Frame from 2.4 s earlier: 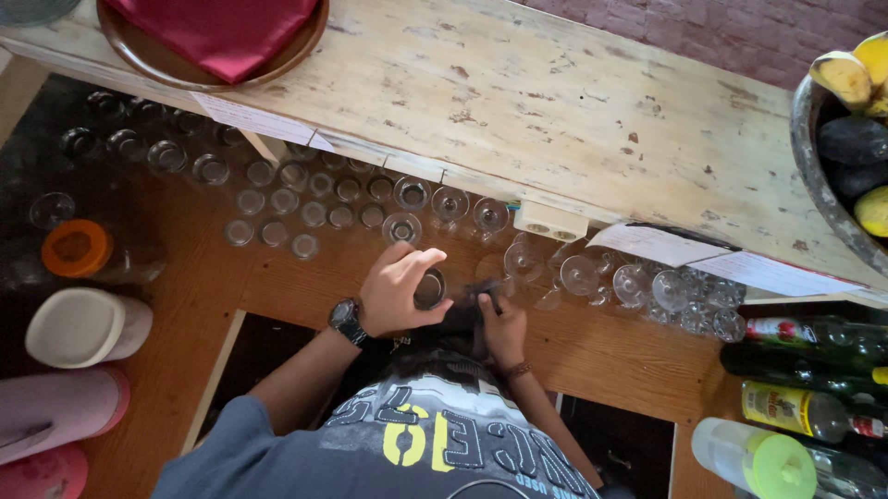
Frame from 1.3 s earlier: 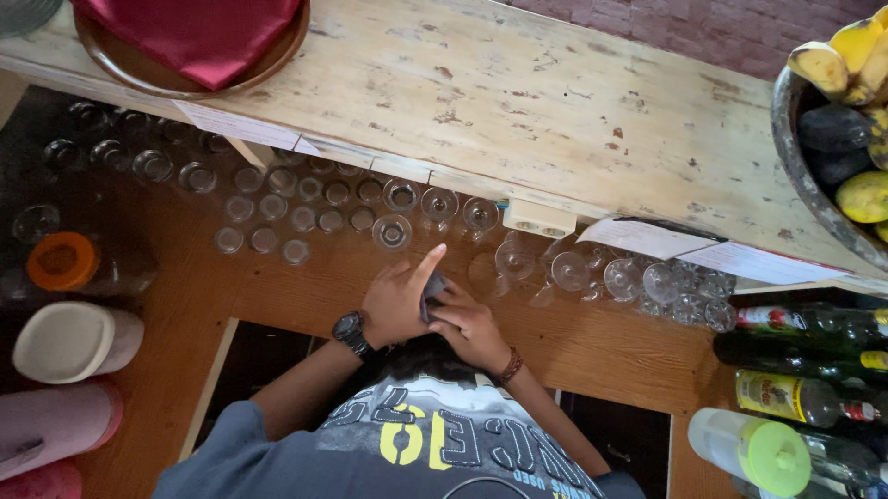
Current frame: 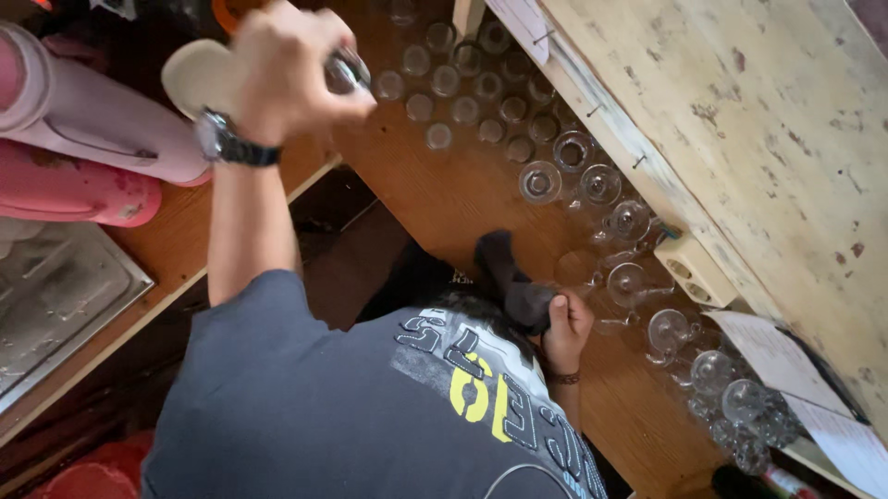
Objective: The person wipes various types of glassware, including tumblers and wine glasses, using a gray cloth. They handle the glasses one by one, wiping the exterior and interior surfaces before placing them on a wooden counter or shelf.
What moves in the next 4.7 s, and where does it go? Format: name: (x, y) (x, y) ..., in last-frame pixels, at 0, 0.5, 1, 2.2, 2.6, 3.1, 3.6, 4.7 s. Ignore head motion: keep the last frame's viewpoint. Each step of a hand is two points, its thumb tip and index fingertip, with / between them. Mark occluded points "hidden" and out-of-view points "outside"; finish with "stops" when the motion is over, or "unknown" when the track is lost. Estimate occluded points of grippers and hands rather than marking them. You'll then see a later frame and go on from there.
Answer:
gray cloth: (516, 288) (514, 284) (514, 283) (517, 291) (484, 300) (477, 272) (445, 306) (460, 309)
right hand: (557, 297)/(546, 294) (553, 293)/(542, 287) (548, 293)/(540, 288) (551, 294)/(546, 294) (496, 293)/(497, 287) (461, 306)/(467, 292) (430, 315)/(463, 287) (457, 323)/(459, 317)

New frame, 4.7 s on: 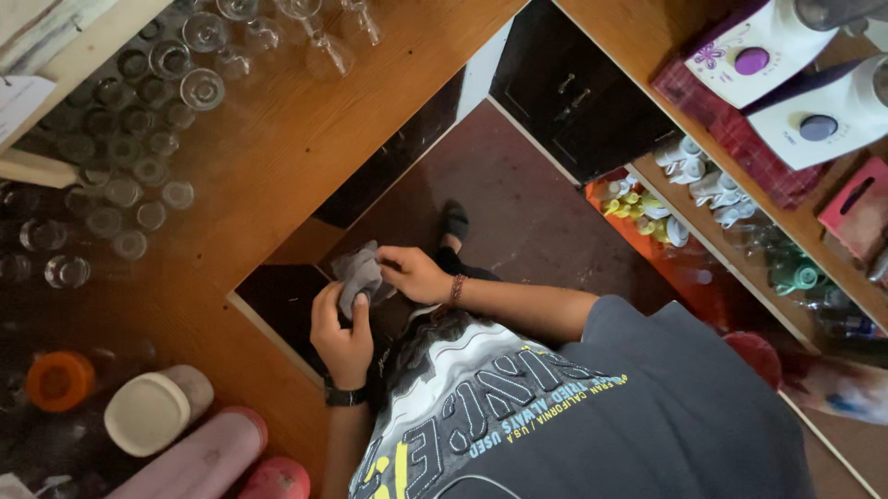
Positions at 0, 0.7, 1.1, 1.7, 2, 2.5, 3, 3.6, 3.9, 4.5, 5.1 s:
gray cloth: (359, 274) (372, 278) (382, 276) (437, 239) (498, 199) (495, 176) (487, 164) (458, 112) (404, 65) (393, 77) (445, 59)
clear stemmed cocktail glass: (314, 33) (314, 33) (314, 33) (314, 33) (314, 33) (314, 33) (314, 33) (314, 33) (314, 33) outside outside
left hand: (359, 295)/(343, 283) (360, 306)/(357, 301) (365, 298)/(359, 283) (422, 253)/(417, 245) (484, 212)/(480, 196) (492, 187)/(487, 184) (475, 176)/(468, 153) (434, 106)/(429, 88) (421, 78)/(402, 53) outside outside
right hand: (381, 271)/(375, 266) (389, 270)/(377, 265) (399, 263)/(388, 255) (452, 235)/(442, 228) (504, 195)/(493, 189) (506, 173)/(498, 171) (493, 151)/(483, 147) (468, 105)/(457, 99) (434, 93)/(421, 69) (420, 63)/(421, 67) (453, 53)/(460, 55)

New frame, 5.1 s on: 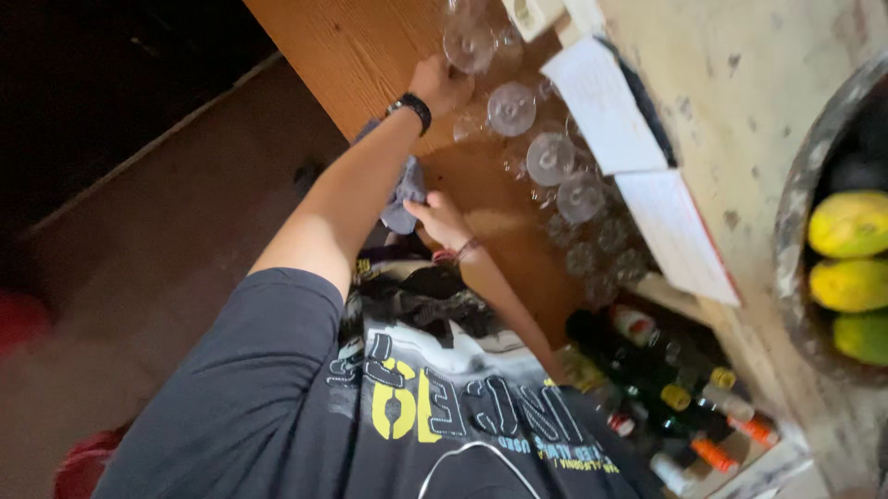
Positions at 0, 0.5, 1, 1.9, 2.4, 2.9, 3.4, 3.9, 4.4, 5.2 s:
gray cloth: (400, 191) (377, 218) (329, 252) (299, 335) (288, 343) (280, 335) (288, 354) (290, 356) (289, 362) (286, 351)
clear stemmed cocktail glass: (459, 67) (339, 108) (255, 324) (269, 369) (262, 384) (258, 377) (276, 373) (275, 347) (275, 364) (268, 375)
left hand: (468, 74)/(463, 64) (353, 113)/(353, 98) (275, 308)/(278, 292) (297, 342)/(299, 339) (287, 352)/(285, 345) (290, 346)/(291, 340) (303, 350)/(304, 341) (292, 333)/(288, 323) (294, 344)/(290, 336) (298, 356)/(289, 355)
right hand: (403, 200)/(407, 210) (394, 213)/(381, 200) (346, 277)/(330, 256) (356, 344)/(292, 334) (348, 337)/(282, 340) (335, 350)/(273, 333) (350, 366)/(281, 353) (343, 367)/(283, 362) (346, 371)/(285, 370) (350, 369)/(287, 375)

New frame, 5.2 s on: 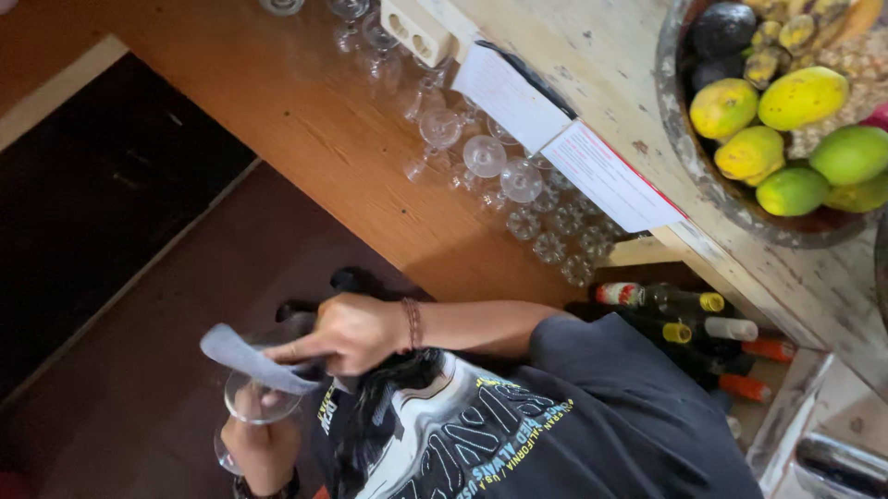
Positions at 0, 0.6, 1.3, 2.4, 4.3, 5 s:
gray cloth: (261, 362) (251, 395) (228, 366) (202, 391) (202, 288) (90, 410)
clear stemmed cocktail glass: (253, 419) (236, 435) (186, 412) (222, 420) (153, 382) (85, 451)
left hand: (282, 396)/(272, 395) (256, 403)/(248, 388) (235, 379)/(230, 368) (250, 388)/(248, 384) (157, 375)/(137, 355) (111, 397)/(103, 376)
right hand: (330, 382)/(262, 378) (317, 398)/(257, 396) (302, 369)/(236, 362) (250, 399)/(175, 384) (251, 304)/(226, 329) (176, 397)/(129, 401)

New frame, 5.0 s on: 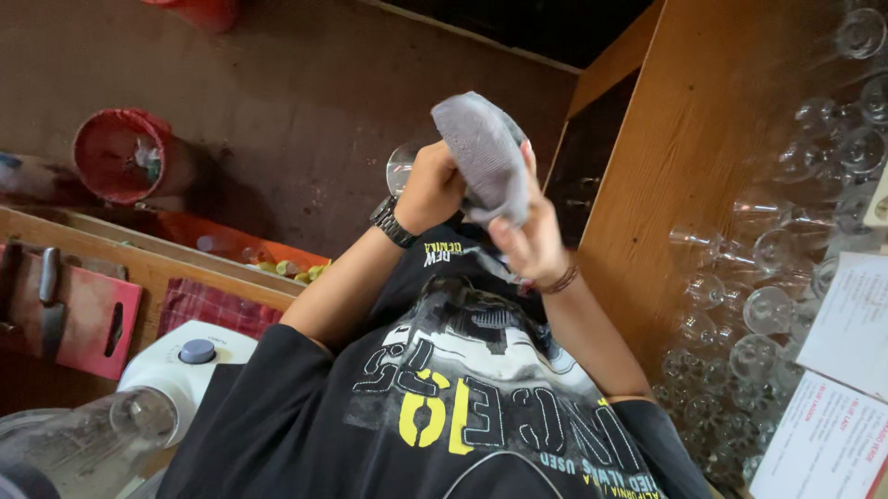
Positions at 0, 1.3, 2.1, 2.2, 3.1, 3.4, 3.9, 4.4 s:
gray cloth: (484, 157) (527, 187) (544, 173) (543, 177) (517, 193) (527, 162) (511, 184) (515, 182)
clear stemmed cocktail glass: (433, 166) (482, 172) (512, 192) (515, 200) (480, 224) (497, 197) (478, 194) (473, 194)
left hand: (473, 161)/(491, 148) (504, 175)/(491, 167) (517, 187)/(531, 184) (516, 198)/(531, 197) (511, 215)/(503, 203) (496, 190)/(513, 174) (491, 199)/(488, 190) (490, 198)/(477, 189)
right hand: (513, 208)/(495, 177) (570, 201)/(532, 169) (586, 205)/(553, 185) (582, 207)/(553, 190) (532, 227)/(525, 212) (541, 200)/(540, 184) (536, 204)/(523, 178) (531, 195)/(522, 171)

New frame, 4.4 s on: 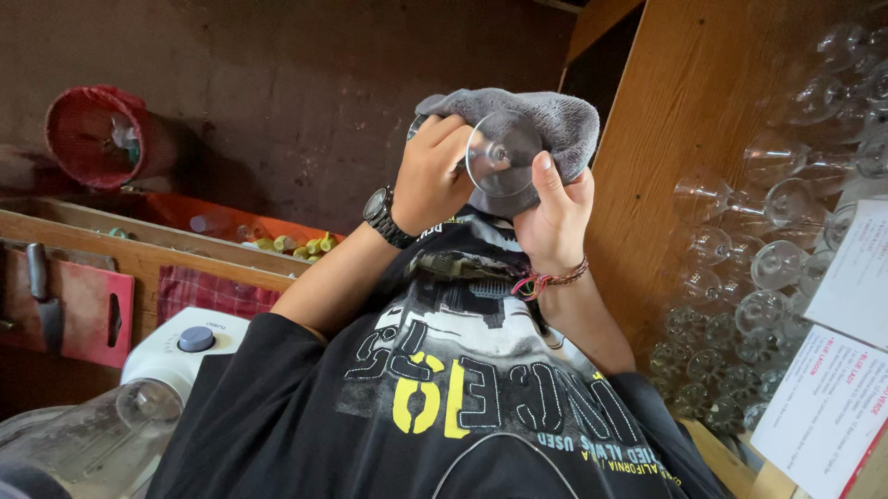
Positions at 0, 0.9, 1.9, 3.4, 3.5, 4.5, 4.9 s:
left hand: (499, 161)/(483, 152) (493, 175)/(486, 157) (483, 172)/(480, 163) (472, 158)/(489, 146) (471, 158)/(489, 146) (471, 168)/(489, 150) (478, 167)/(489, 164)
right hand: (542, 155)/(533, 129) (536, 175)/(530, 136) (507, 202)/(514, 133) (516, 199)/(528, 128) (542, 188)/(530, 129) (562, 173)/(535, 133) (517, 199)/(520, 139)

